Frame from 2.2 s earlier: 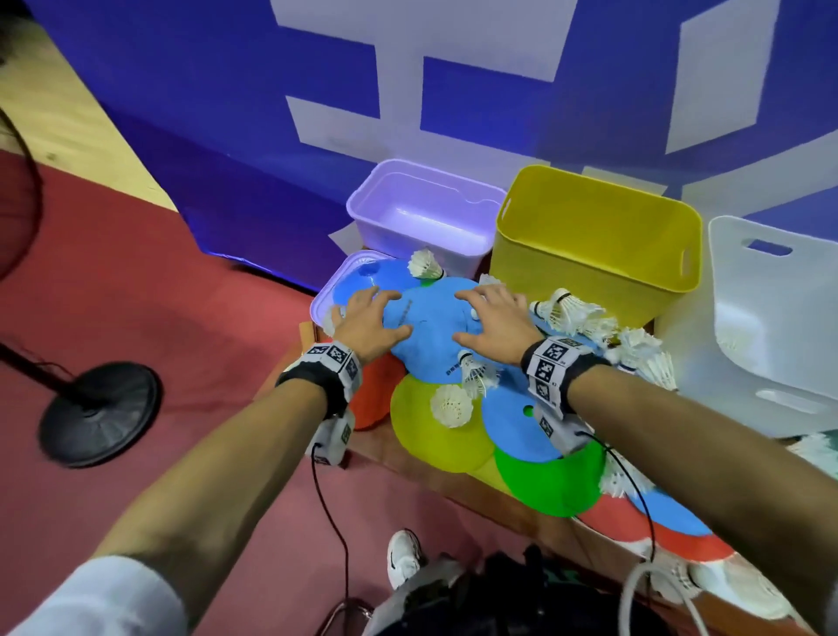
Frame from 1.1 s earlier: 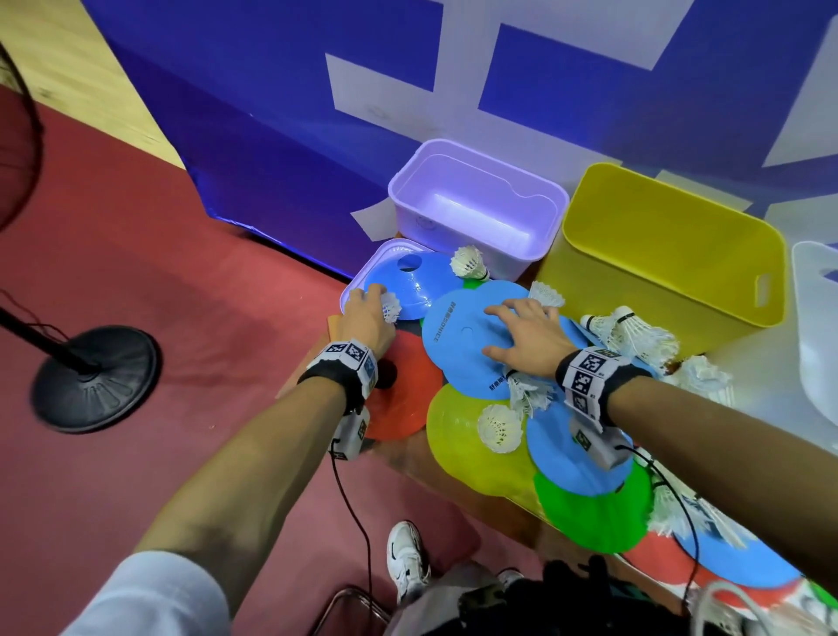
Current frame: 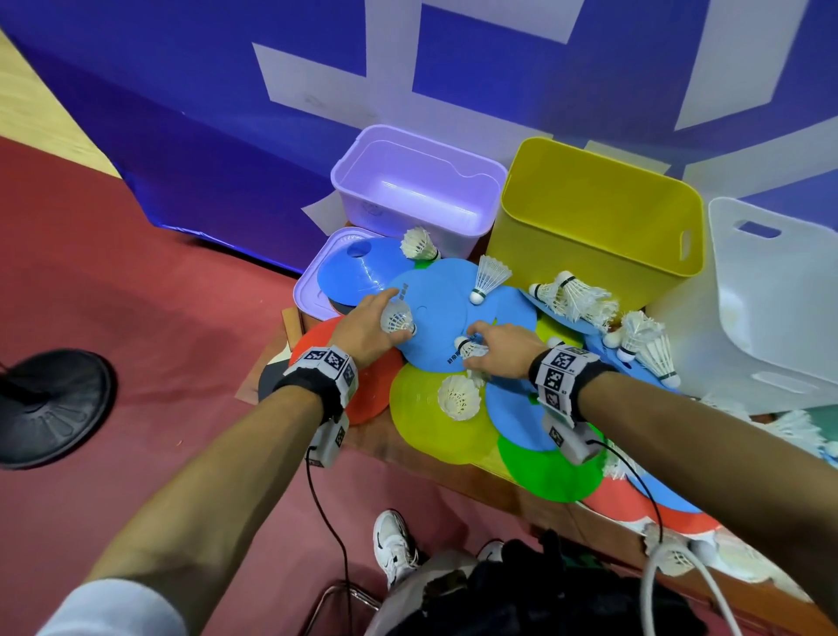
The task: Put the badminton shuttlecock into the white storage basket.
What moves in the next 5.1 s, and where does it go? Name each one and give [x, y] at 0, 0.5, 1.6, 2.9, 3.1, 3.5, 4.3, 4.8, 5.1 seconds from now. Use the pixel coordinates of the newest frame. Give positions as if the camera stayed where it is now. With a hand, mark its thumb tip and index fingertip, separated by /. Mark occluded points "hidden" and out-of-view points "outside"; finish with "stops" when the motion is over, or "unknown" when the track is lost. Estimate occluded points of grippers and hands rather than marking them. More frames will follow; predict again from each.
white feather shuttlecock: [398, 319] [395, 321] [647, 289] hidden hidden hidden hidden hidden hidden
white feather shuttlecock: [471, 349] [468, 347] [736, 298] hidden hidden hidden hidden hidden hidden
white feather shuttlecock: [460, 396] [460, 396] [460, 396] [460, 396] [460, 396] [460, 396] [485, 369] [509, 352] [495, 358]
white feather shuttlecock: hidden hidden [587, 368] [587, 368] [587, 368] [581, 364] [571, 357] [567, 364] [560, 356]
left hand: [410, 329]/[396, 289] [399, 336]/[394, 296] [655, 305]/[640, 268] [602, 323]/[600, 278] [534, 329]/[529, 283] [484, 416]/[483, 361] [498, 382]/[488, 353] [512, 371]/[503, 333] [493, 373]/[492, 346]
right hand: [464, 359]/[469, 332] [468, 360]/[467, 327] [731, 314]/[744, 278] [653, 322]/[667, 278] [580, 329]/[590, 284] [534, 365]/[539, 325] [558, 377]/[573, 351] [568, 375]/[566, 348] [556, 364]/[552, 341]

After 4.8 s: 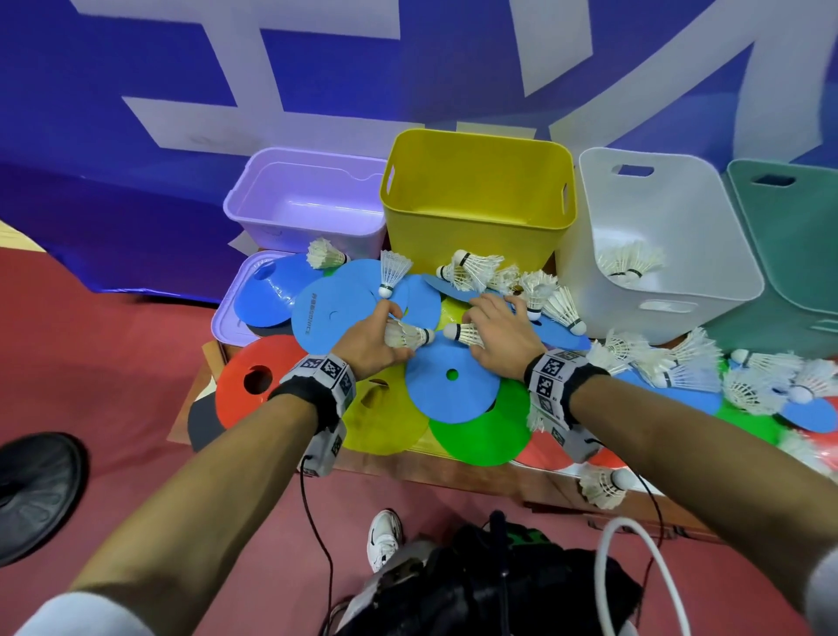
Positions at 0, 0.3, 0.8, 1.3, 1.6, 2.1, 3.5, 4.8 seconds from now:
white feather shuttlecock: [407, 336] [402, 344] [413, 305] [531, 281] [595, 263] [651, 258] hidden hidden
white feather shuttlecock: [463, 334] [453, 328] [469, 287] [593, 254] [669, 247] [698, 265] hidden hidden
left hand: [414, 352]/[402, 319] [403, 359]/[401, 333] [419, 317]/[419, 297] [529, 292]/[526, 269] [587, 270]/[579, 247] [634, 265]/[623, 244] [545, 278]/[539, 251] [329, 268]/[324, 235]
right hand: [474, 344]/[468, 320] [458, 336]/[452, 316] [469, 299]/[467, 271] [588, 262]/[581, 235] [657, 256]/[658, 228] [691, 276]/[685, 250] [588, 282]/[593, 239] [376, 288]/[381, 246]

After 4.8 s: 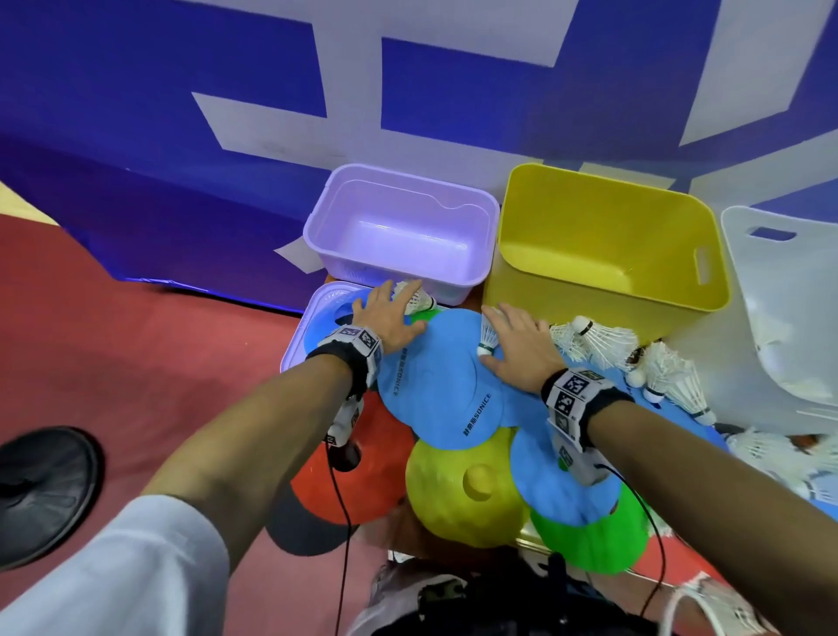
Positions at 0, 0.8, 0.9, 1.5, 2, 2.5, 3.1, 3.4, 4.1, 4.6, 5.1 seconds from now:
white feather shuttlecock: [416, 299] [424, 299] [425, 296] [442, 335] [441, 354] [431, 353] [474, 332] [579, 335] [799, 364] hidden hidden
white feather shuttlecock: [487, 336] [487, 336] [491, 334] [496, 350] [498, 351] [491, 353] [530, 335] [640, 337] outside hidden hidden
left hand: [424, 321]/[418, 280] [423, 310]/[430, 292] [424, 308]/[430, 290] [441, 343]/[441, 318] [437, 374]/[436, 338] [428, 369]/[425, 335] [473, 351]/[469, 318] [583, 349]/[572, 319] [793, 385]/[787, 345] [795, 387]/[787, 326] [725, 407]/[726, 373]
right hand: [480, 351]/[486, 301] [490, 338]/[498, 292] [493, 339]/[495, 299] [515, 348]/[507, 327] [514, 371]/[498, 334] [507, 359]/[514, 339] [530, 343]/[542, 318] [645, 345]/[658, 317] outside outside [798, 437]/[823, 379]

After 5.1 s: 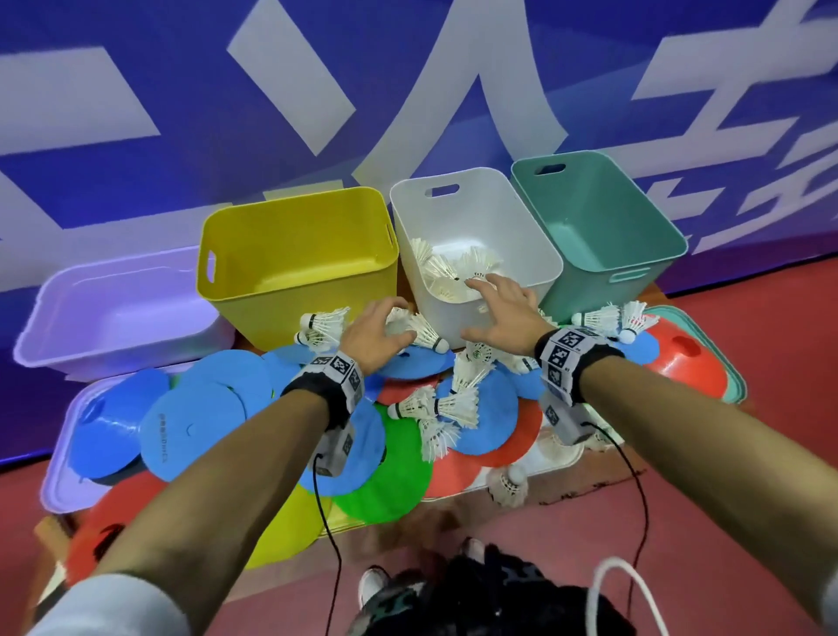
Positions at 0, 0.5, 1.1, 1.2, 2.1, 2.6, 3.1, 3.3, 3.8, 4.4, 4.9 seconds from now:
white feather shuttlecock: [414, 405] [414, 405] [417, 405] [420, 403] [432, 395] [463, 330] [457, 267] hidden hidden hidden hidden
white feather shuttlecock: [457, 408] [457, 408] [455, 405] [454, 404] [465, 389] [510, 318] [519, 262] hidden hidden hidden hidden
left hand: [414, 334]/[409, 308] [397, 379]/[396, 362] [418, 422]/[414, 391] [419, 426]/[415, 393] [425, 406]/[430, 381] [462, 342]/[460, 318] [468, 278]/[456, 248] [474, 290]/[459, 262] [480, 326]/[466, 296] [498, 376]/[486, 343] [481, 386]/[468, 345]
right hand: [461, 332]/[469, 282] [447, 403]/[450, 342] [456, 423]/[446, 382] [460, 419]/[448, 383] [474, 406]/[462, 372] [522, 336]/[512, 307] [519, 281]/[522, 236] [523, 285]/[524, 242] [516, 312]/[506, 276] [549, 357]/[537, 316] [555, 373]/[533, 332]

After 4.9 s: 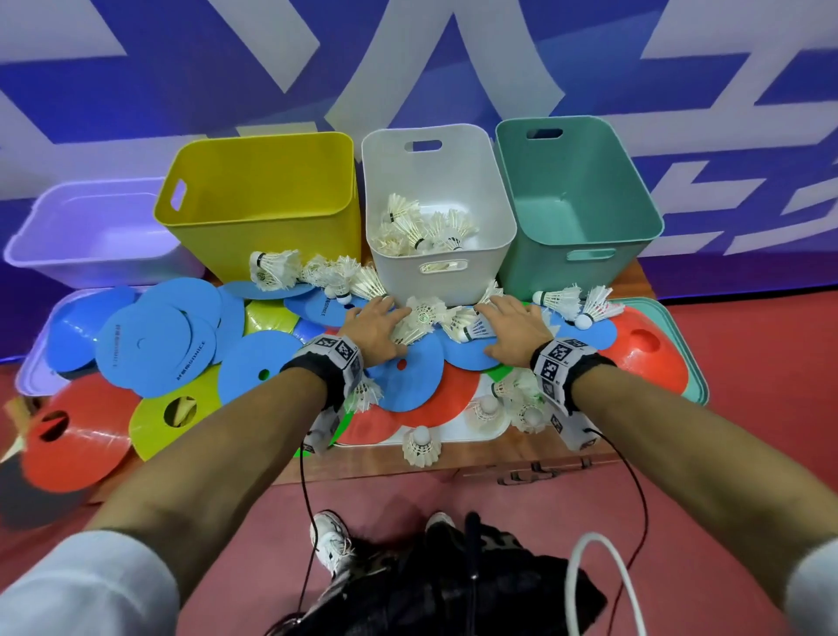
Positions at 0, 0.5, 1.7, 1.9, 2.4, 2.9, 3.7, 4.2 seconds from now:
white feather shuttlecock: [410, 329] [408, 336] [401, 340] [402, 331] [426, 253] hidden hidden hidden
white feather shuttlecock: [477, 329] [477, 340] [473, 345] [477, 332] [491, 253] hidden hidden hidden
left hand: [409, 346]/[408, 305] [394, 340]/[395, 342] [407, 352]/[417, 316] [414, 345]/[413, 312] [440, 256]/[416, 230] [410, 239]/[400, 200] [307, 305]/[294, 265] [284, 287]/[282, 251]
right hand: [489, 346]/[478, 302] [497, 342]/[487, 322] [480, 355]/[467, 329] [484, 342]/[472, 313] [493, 268]/[491, 240] [471, 252]/[488, 203] [365, 308]/[350, 260] [332, 295]/[323, 252]

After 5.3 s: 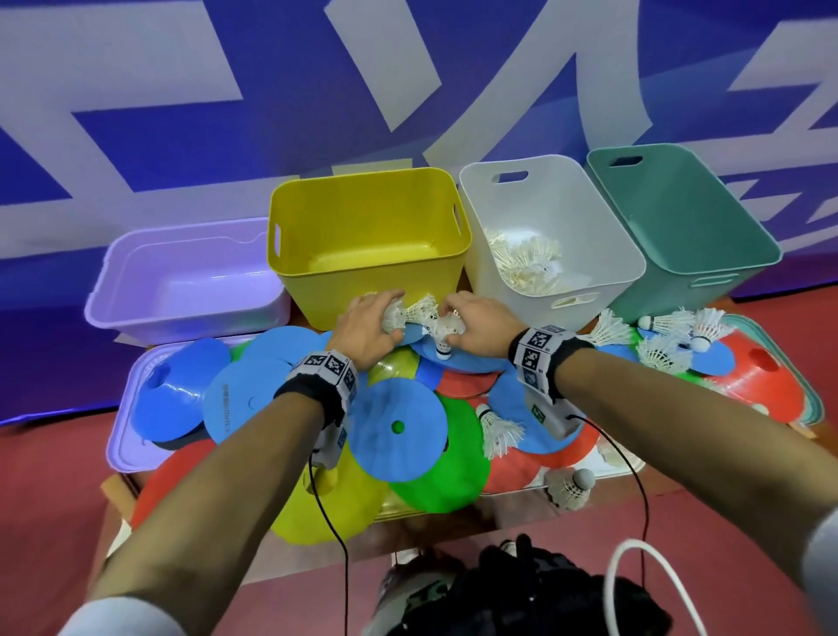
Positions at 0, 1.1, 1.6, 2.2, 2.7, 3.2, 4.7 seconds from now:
white feather shuttlecock: [394, 316] [420, 310] [411, 320] [433, 278] hidden hidden hidden
white feather shuttlecock: [448, 329] [476, 342] [469, 348] [496, 282] hidden hidden hidden
left hand: [401, 331]/[401, 289] [450, 324]/[438, 281] [431, 334]/[418, 294] [466, 280]/[448, 247] [537, 258]/[518, 207] [521, 298]/[514, 268] [522, 438]/[502, 418]
right hand: [446, 338]/[443, 313] [497, 344]/[477, 314] [479, 358]/[455, 329] [496, 290]/[493, 263] [575, 259]/[596, 205] [574, 301]/[583, 257] [594, 497]/[569, 467]

